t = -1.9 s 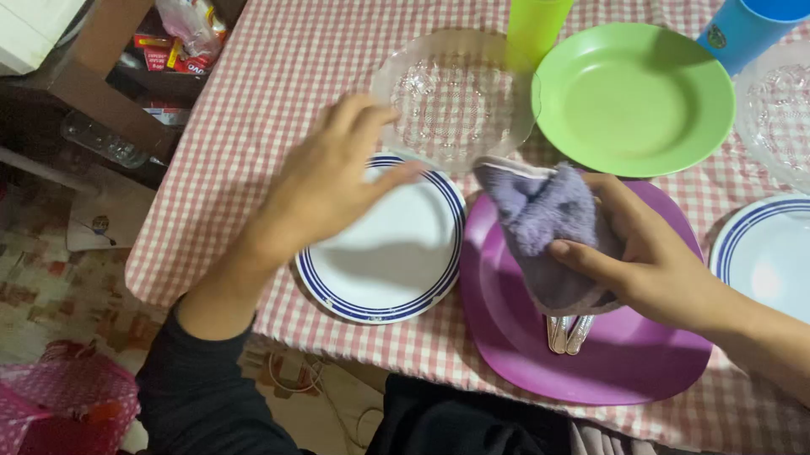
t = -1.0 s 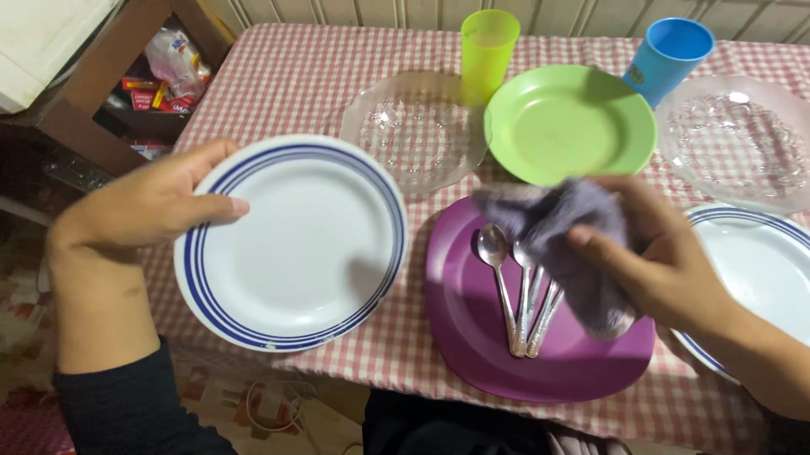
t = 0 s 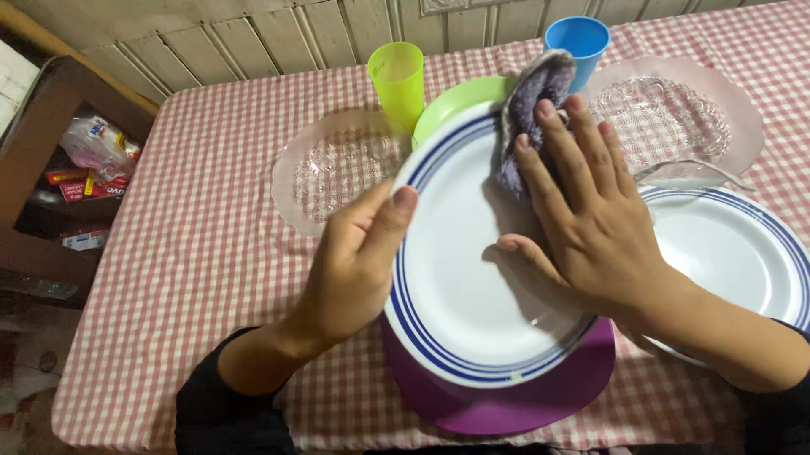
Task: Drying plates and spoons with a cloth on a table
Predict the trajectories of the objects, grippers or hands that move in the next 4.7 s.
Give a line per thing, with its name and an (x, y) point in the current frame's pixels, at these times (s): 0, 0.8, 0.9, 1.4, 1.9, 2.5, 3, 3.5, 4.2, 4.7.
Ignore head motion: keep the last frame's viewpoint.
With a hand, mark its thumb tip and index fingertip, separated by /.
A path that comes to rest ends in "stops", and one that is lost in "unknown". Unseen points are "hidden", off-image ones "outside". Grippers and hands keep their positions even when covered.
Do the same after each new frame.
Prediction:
purple cloth: (534, 126) (547, 114) (549, 125) (481, 214) (506, 182) (525, 154) (446, 265) (540, 143) (468, 275) (746, 126)
white plate with blue rim stripes: (494, 246) (494, 220) (471, 180) (532, 241) (439, 145) (489, 245) (469, 170) (485, 240) (463, 203) (514, 189)
left hand: (410, 196)/(442, 210) (396, 182)/(398, 235) (362, 158)/(362, 217) (428, 210)/(422, 258) (293, 172)/(301, 159) (408, 210)/(409, 261) (344, 179)/(369, 228) (397, 210)/(429, 240) (346, 143)/(406, 126) (373, 188)/(348, 231)
right hand: (494, 241)/(517, 141) (496, 234)/(542, 115) (495, 240)/(543, 125) (480, 355)/(458, 237) (503, 350)/(493, 200) (489, 288)/(514, 156) (490, 419)/(432, 287) (499, 267)/(534, 132) (512, 310)/(471, 289) (663, 119)/(692, 99)

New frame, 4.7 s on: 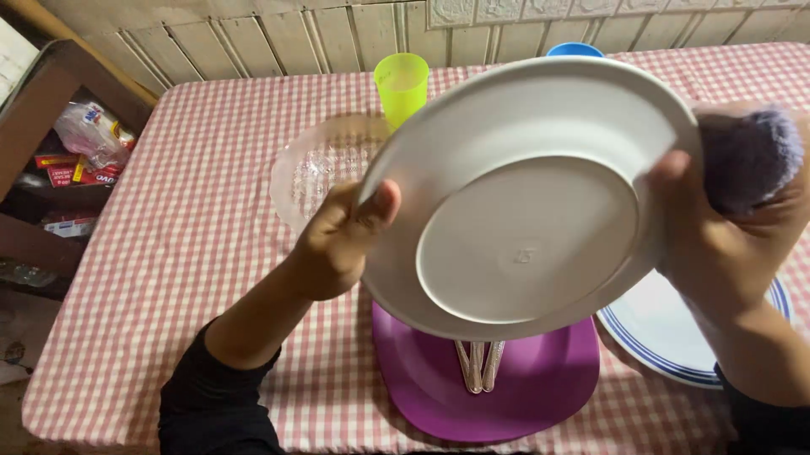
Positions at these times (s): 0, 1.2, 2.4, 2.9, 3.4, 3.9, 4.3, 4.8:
purple cloth: (749, 158) (502, 295) (532, 273) (607, 181) (544, 349) (715, 248) (610, 281) (564, 256)
white plate with blue rim stripes: (529, 202) (532, 224) (570, 247) (475, 162) (607, 280) (589, 319) (513, 280) (455, 275)
left hand: (393, 192)/(362, 233) (449, 253)/(426, 298) (458, 316)/(441, 334) (324, 262)/(332, 242) (450, 385)/(515, 315) (466, 341)/(506, 347) (459, 322)/(482, 314) (410, 316)/(433, 307)
right hand: (672, 146)/(699, 129) (482, 372)/(448, 350) (494, 360)/(482, 312) (560, 290)/(589, 184) (533, 350)/(555, 339) (755, 259)/(755, 227) (636, 432)/(641, 294) (589, 287)/(583, 264)

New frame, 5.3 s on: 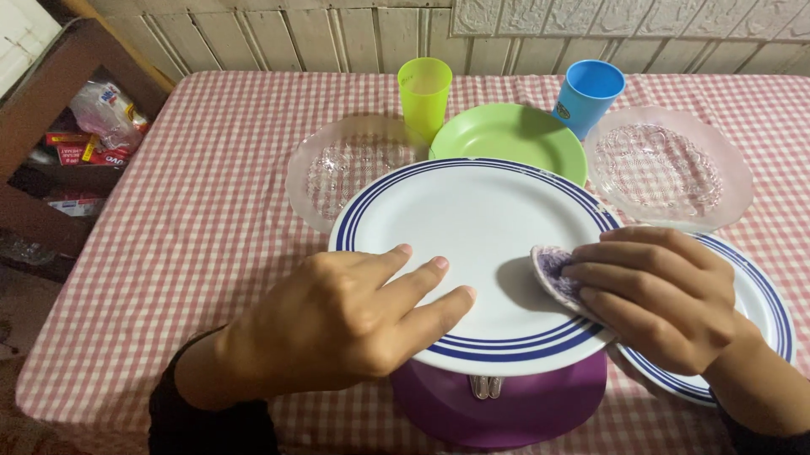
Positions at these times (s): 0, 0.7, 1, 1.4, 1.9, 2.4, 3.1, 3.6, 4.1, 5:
purple cloth: (559, 276) (580, 315) (610, 307) (604, 295) (615, 276) (551, 272) (534, 288) (534, 278) (613, 238) (642, 323)
white plate with blue rim stripes: (478, 265) (496, 289) (515, 286) (504, 186) (544, 192) (478, 179) (539, 295) (480, 174) (515, 255) (567, 308)
left hand: (441, 295)/(461, 296) (454, 314)/(472, 312) (419, 305)/(443, 288) (375, 223)/(332, 184) (430, 179)/(422, 94) (355, 145)/(416, 109) (464, 265)/(479, 226) (343, 150)/(416, 114) (427, 244)/(438, 196) (500, 338)/(563, 339)
right hand: (604, 319)/(587, 296) (601, 337)/(589, 316) (616, 301)/(631, 286) (638, 269)/(640, 243) (619, 296)/(622, 263) (570, 321)/(543, 258) (524, 328)/(507, 230) (561, 345)/(525, 275) (591, 229)/(572, 162) (682, 359)/(647, 332)

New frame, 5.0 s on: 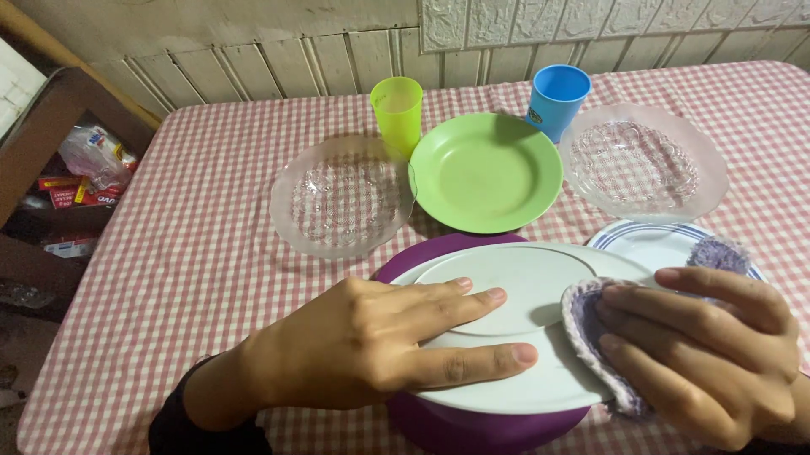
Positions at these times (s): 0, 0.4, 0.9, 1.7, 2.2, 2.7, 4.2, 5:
purple cloth: (601, 331) (577, 335) (574, 336) (570, 335) (564, 334) (565, 334) (562, 336) (675, 241)
white plate with blue rim stripes: (525, 322) (520, 319) (517, 320) (515, 314) (515, 312) (514, 311) (501, 296) (527, 286)
left hand: (460, 358)/(518, 356) (478, 357)/(527, 359) (478, 358)/(527, 358) (482, 355)/(529, 358) (480, 352)/(528, 353) (481, 355)/(529, 355) (482, 368)/(539, 354) (444, 353)/(464, 282)
right hand: (639, 366)/(608, 340) (605, 375)/(583, 357) (603, 380)/(582, 360) (597, 376)/(581, 360) (588, 378)/(572, 360) (586, 378)/(573, 362) (549, 367)/(542, 341) (651, 249)/(713, 206)

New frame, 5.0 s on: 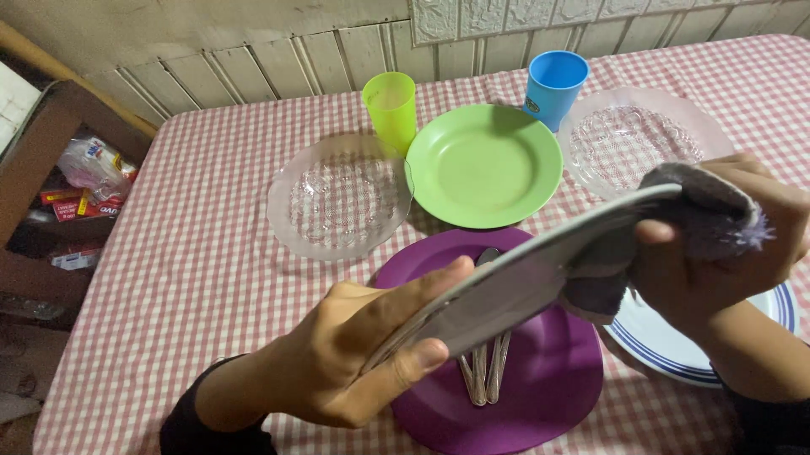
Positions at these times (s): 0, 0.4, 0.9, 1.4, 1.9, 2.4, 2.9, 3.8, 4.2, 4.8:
purple cloth: (671, 227) (520, 296) (590, 206) (507, 320) (563, 226) (461, 305) (535, 278) (707, 311) (653, 240) (469, 301)
white plate with blue rim stripes: (519, 281) (529, 267) (490, 256) (522, 287) (445, 251) (440, 193) (434, 208) (569, 288) (549, 270) (447, 196)
left hand: (437, 353)/(452, 280) (451, 291)/(468, 212) (403, 318)/(423, 213) (435, 329)/(460, 234) (330, 294)/(334, 218) (299, 236)/(293, 192) (276, 191)/(301, 160) (350, 246)/(427, 178) (460, 344)/(445, 343) (300, 241)/(308, 301)
right hand: (646, 237)/(709, 190) (478, 389)/(473, 286) (546, 261)/(586, 160) (467, 405)/(440, 347) (531, 267)/(564, 166) (463, 404)/(453, 313) (538, 280)/(519, 278) (662, 333)/(663, 319) (671, 287)/(702, 170) (484, 316)/(448, 337)

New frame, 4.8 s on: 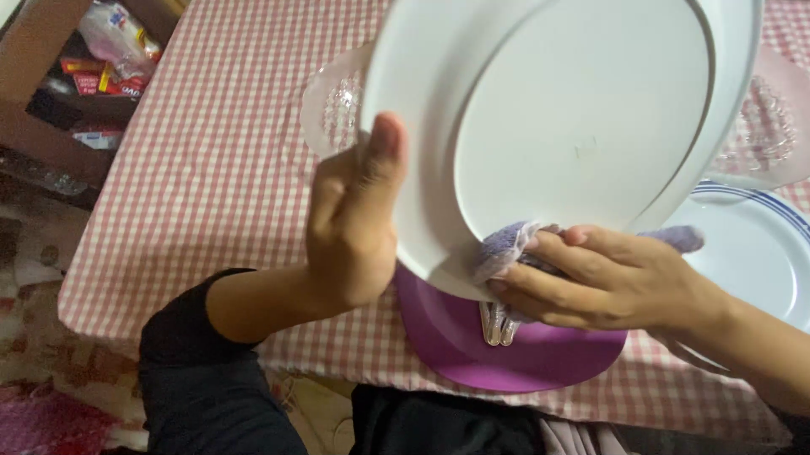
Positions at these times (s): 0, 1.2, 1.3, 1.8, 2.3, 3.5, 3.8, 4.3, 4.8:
purple cloth: (532, 253) (677, 292) (678, 293) (670, 310) (709, 309) outside (805, 22) (581, 108) (527, 249)
white plate with blue rim stripes: (563, 120) (268, 272) (273, 268) (306, 255) (298, 254) stops
white plate with blue rim stripes: (734, 272) (734, 272) (734, 272) (734, 272) (734, 272) (648, 194) (564, 146) (519, 202) (508, 192)
left hand: (391, 140)/(378, 216) (265, 335)/(307, 303) (268, 331)/(309, 299) (343, 354)/(336, 291) (314, 328)/(328, 289) (517, 214)/(491, 89) (443, 127)/(503, 129) (424, 133)/(458, 182) (391, 152)/(369, 216)
right hand: (544, 272)/(503, 286) (645, 272)/(643, 257) (648, 274)/(639, 259) (650, 292)/(630, 266) (666, 329)/(698, 277) outside (722, 30)/outside (519, 180)/(500, 137) (451, 321)/(412, 303)

